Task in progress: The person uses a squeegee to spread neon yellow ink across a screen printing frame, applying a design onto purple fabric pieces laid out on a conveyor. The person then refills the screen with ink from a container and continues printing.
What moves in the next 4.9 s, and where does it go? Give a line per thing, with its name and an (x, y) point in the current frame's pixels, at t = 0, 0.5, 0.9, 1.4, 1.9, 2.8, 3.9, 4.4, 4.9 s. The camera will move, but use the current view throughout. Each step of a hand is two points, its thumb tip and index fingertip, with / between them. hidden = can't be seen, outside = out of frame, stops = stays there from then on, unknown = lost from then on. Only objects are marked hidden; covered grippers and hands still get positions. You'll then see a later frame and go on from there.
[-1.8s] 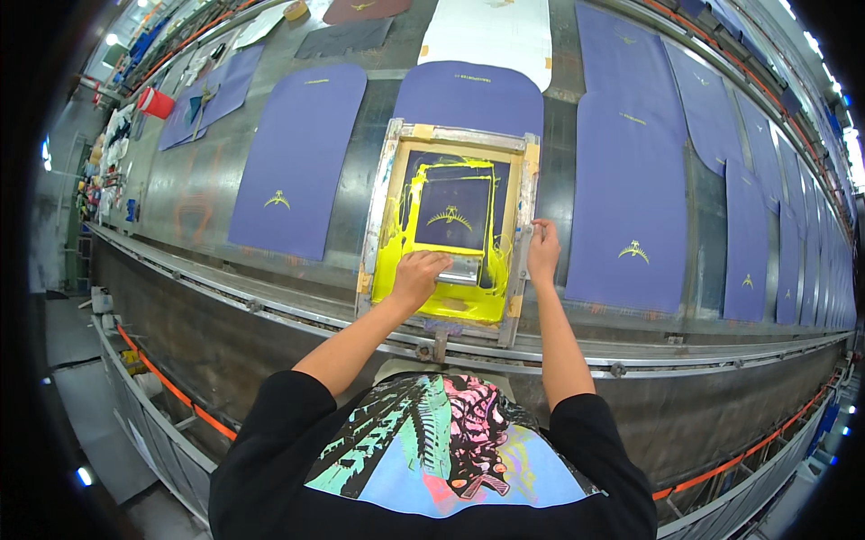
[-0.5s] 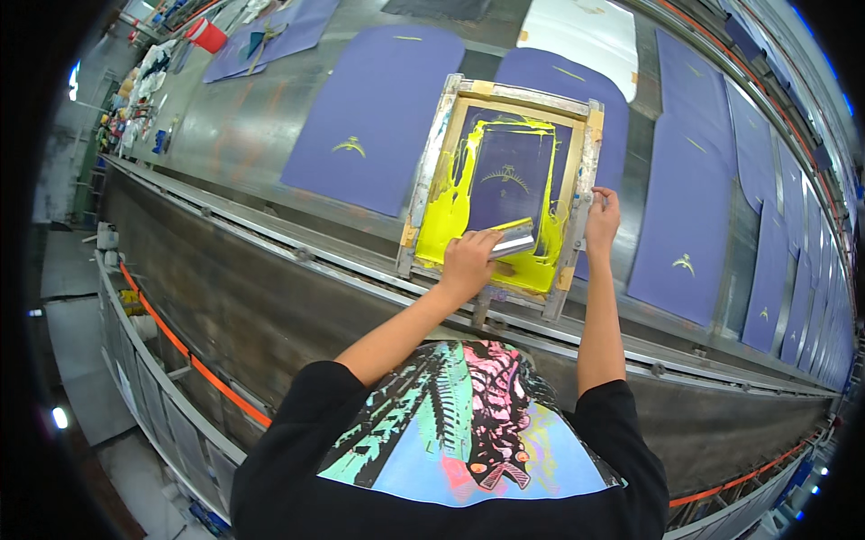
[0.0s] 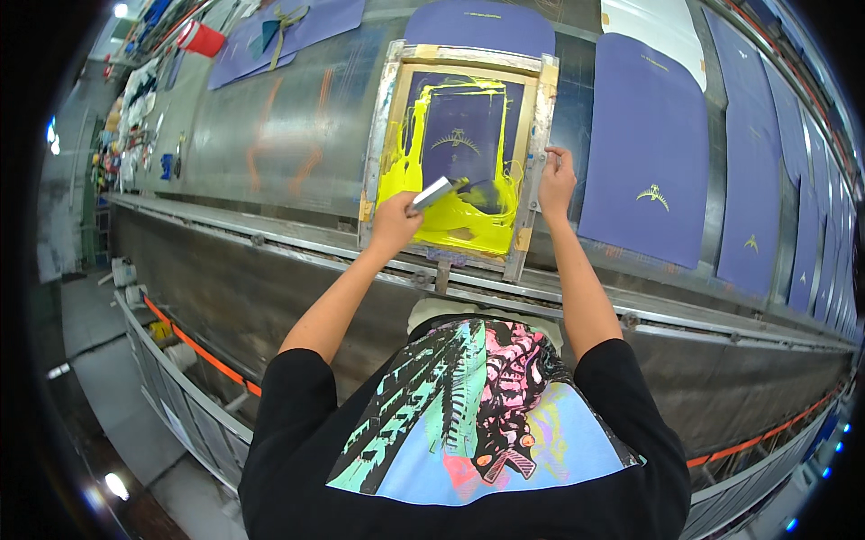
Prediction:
screen printing frame: (458, 155) (461, 157) (459, 155) (453, 158) (452, 154) (447, 155) (441, 159) (457, 152) (509, 150)
metal-handled squeegee: (432, 196) (450, 203) (470, 131) (459, 118) (453, 184) (445, 196) (450, 166) (424, 240) (405, 229)
left hand: (423, 214)/(425, 200) (433, 205)/(442, 194) (445, 128)/(458, 124) (437, 125)/(446, 116) (432, 185)/(449, 181) (424, 193)/(443, 191) (422, 163)/(442, 157) (392, 241)/(413, 229) (389, 224)/(399, 215)
right hand: (553, 155)/(550, 153) (555, 154)/(553, 153) (552, 157)/(550, 154) (549, 158)/(547, 156) (547, 158)/(545, 157) (543, 160)/(541, 158) (540, 159)/(538, 158) (529, 161)/(532, 155) (522, 169)/(520, 158)

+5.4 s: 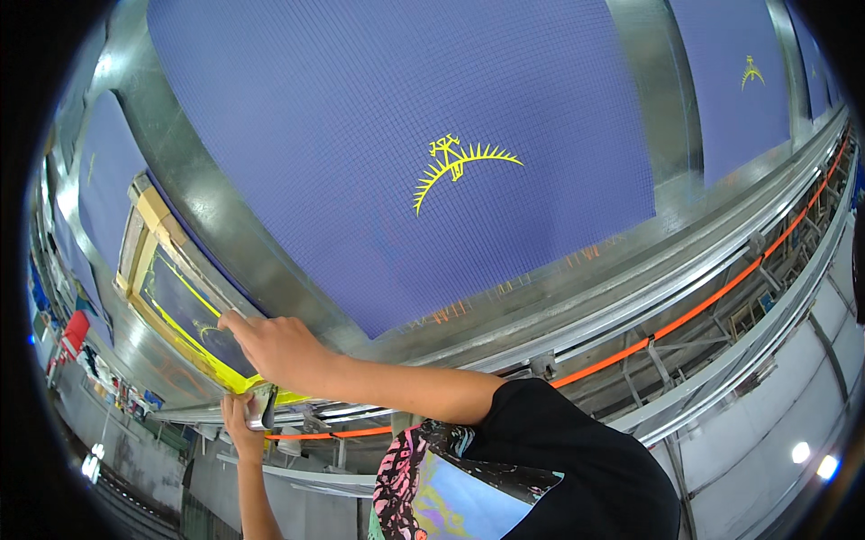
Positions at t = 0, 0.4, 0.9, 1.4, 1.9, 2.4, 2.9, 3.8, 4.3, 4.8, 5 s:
screen printing frame: (196, 310) (189, 305) (194, 312) (199, 317) (205, 349) (226, 319) (170, 390) (178, 414) (166, 415) (162, 424) (172, 410)
metal-handled squeegee: (262, 406) (264, 413) (264, 410) (261, 411) (269, 390) (287, 436) (186, 444) (233, 484) (235, 478) (244, 471) (250, 464)
left hand: (253, 407)/(249, 400) (254, 411)/(250, 401) (253, 412)/(250, 400) (251, 411)/(248, 400) (263, 409)/(256, 393) (283, 436)/(273, 433) (186, 454)/(190, 434) (237, 499)/(237, 474) (242, 492)/(241, 472) (251, 487)/(242, 467) (257, 479)/(250, 457)
right hand: (247, 344)/(231, 317) (248, 347)/(234, 324) (252, 349)/(233, 323) (254, 355)/(231, 316) (253, 321)/(237, 294) (234, 284)/(219, 258) (154, 492)/(136, 460) (148, 426)/(118, 390) (131, 392)/(125, 376) (92, 387)/(92, 377) (110, 385)/(110, 375)

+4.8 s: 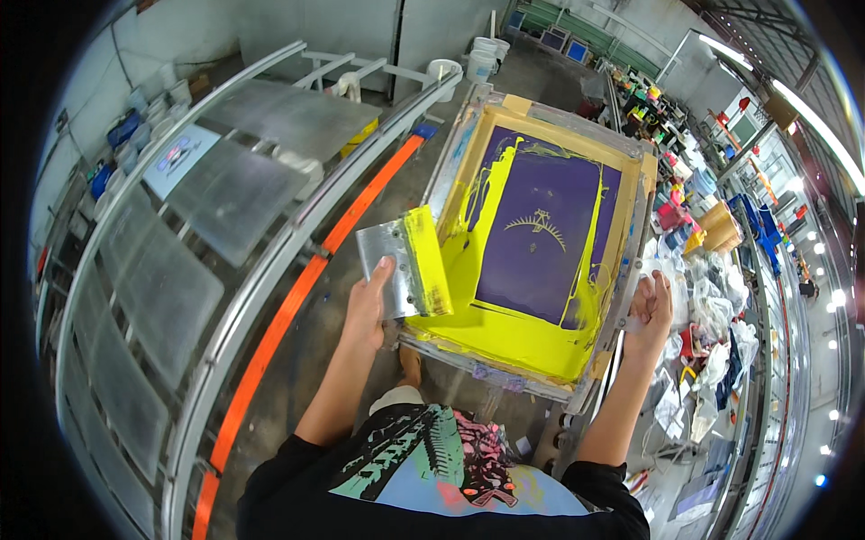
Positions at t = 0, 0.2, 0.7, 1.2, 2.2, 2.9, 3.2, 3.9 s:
screen printing frame: (534, 246) (540, 272) (552, 247) (492, 159) (501, 125) (507, 115) (523, 112) (531, 108)
metal-handled squeegee: (404, 266) (397, 278) (451, 207) (430, 136) (467, 108) (481, 97) (497, 98) (511, 97)
left hand: (387, 257)/(399, 261) (383, 272)/(397, 279) (441, 207)/(443, 221) (419, 141)/(423, 147) (460, 106)/(462, 114) (475, 96)/(475, 102) (492, 96)/(492, 102) (508, 96)/(507, 100)
right hand: (664, 281)/(655, 275) (665, 315)/(656, 308) (647, 240)/(635, 248) (548, 129)/(545, 132) (533, 103)/(530, 107) (527, 101)/(528, 103) (540, 99)/(540, 101) (545, 100)/(545, 101)

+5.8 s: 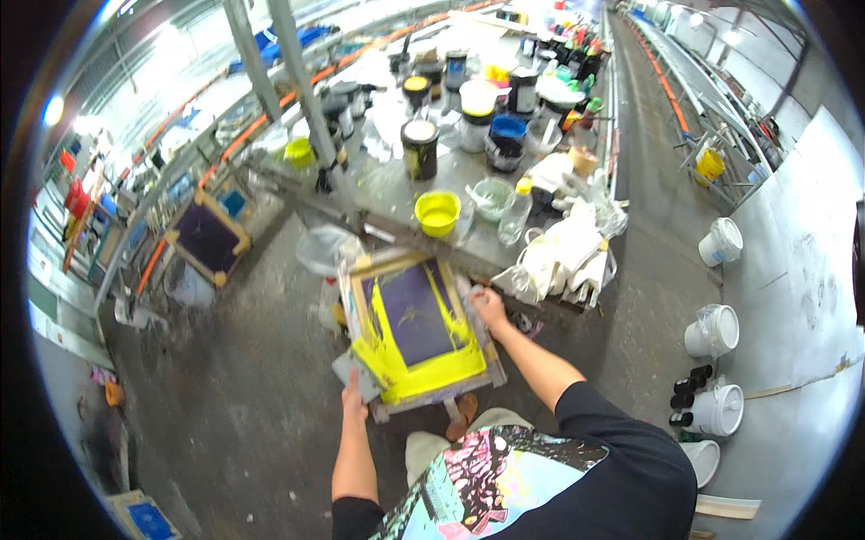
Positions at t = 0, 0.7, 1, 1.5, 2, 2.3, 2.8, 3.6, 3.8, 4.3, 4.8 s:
metal-handled squeegee: (362, 370) (363, 355) (362, 347) (362, 347) (362, 347) (362, 347) (362, 347) (362, 347) (362, 347) hidden hidden
yellow ink tub: (437, 213) (437, 213) (437, 213) (437, 213) (437, 213) (437, 213) (437, 213) (437, 213) (437, 213) (437, 213) (420, 246)
left hand: (352, 371)/(359, 374) (367, 356)/(375, 361) (313, 282)/(316, 288) (302, 179)/(291, 175) (320, 170)/(291, 168) (304, 175)/(277, 171) (317, 170)/(293, 177) (317, 230)/(314, 232) (372, 268)/(374, 267) (437, 254)/(415, 232) (435, 252)/(409, 235)
right hand: (467, 298)/(470, 298) (316, 123)/(343, 100) (323, 115)/(336, 113) (327, 122)/(332, 129) (328, 126)/(333, 132) (326, 127)/(331, 133) (326, 130)/(329, 139) (321, 135)/(332, 130) (328, 133)/(341, 129) (423, 341)/(421, 332) (551, 378)/(550, 374)

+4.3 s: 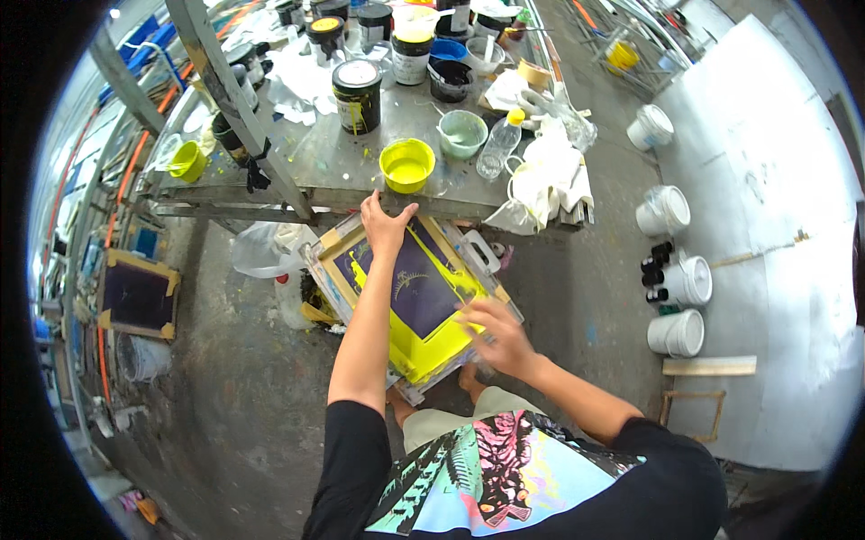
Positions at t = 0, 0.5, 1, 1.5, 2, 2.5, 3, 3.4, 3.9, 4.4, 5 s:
metal-handled squeegee: hidden hidden hidden (374, 353) (380, 354) (425, 252) (506, 267) (507, 276) (520, 280) (384, 262) (436, 290)
yellow ink tub: (407, 165) (396, 185) (367, 441) (379, 522) (413, 520) (371, 444) (397, 381) (395, 390) (391, 401) (390, 451) (389, 451)
left hand: (416, 205)/(376, 188) (415, 202)/(372, 192) (396, 431)/(353, 446) (405, 510)/(379, 526) (434, 509)/(417, 526) (394, 449)/(371, 444) (406, 392)/(392, 378) (405, 405)/(391, 390) (402, 413)/(390, 402) (408, 463)/(390, 453) (408, 465)/(386, 452)
right hand: (470, 330)/(465, 318) (616, 304)/(612, 300) (450, 359)/(441, 350) (345, 376)/(339, 362) (352, 377)/(363, 353) (429, 244)/(439, 259) (524, 276)/(511, 281) (523, 288)/(514, 295) (540, 292)/(526, 290) (404, 265)/(389, 260) (453, 298)/(440, 297)

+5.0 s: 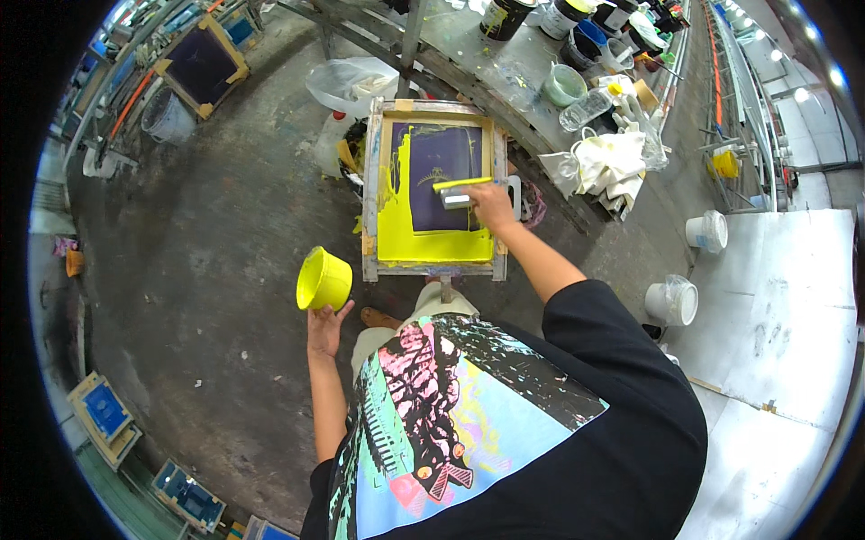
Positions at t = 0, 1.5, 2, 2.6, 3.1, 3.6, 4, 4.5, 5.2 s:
metal-handled squeegee: (462, 193) (422, 128) (410, 200) (458, 260) (434, 240) (406, 206) (416, 227) (447, 232) (433, 230)
yellow ink tub: (324, 279) (299, 307) (306, 282) (311, 279) (309, 273) (318, 280) (319, 272) (351, 269) (370, 273)
left hand: (329, 311)/(319, 288) (310, 331)/(298, 312) (316, 308)/(305, 287) (317, 307)/(310, 283) (319, 296)/(304, 276) (334, 296)/(307, 278) (326, 283)/(308, 269) (366, 293)/(335, 263) (384, 296)/(354, 266)
right hand: (475, 201)/(465, 193) (433, 136)/(426, 125) (423, 209)/(410, 200) (470, 280)/(459, 264) (452, 253)/(440, 239) (421, 212)/(406, 206) (437, 231)/(421, 233) (465, 233)/(455, 221) (432, 229)/(426, 220)

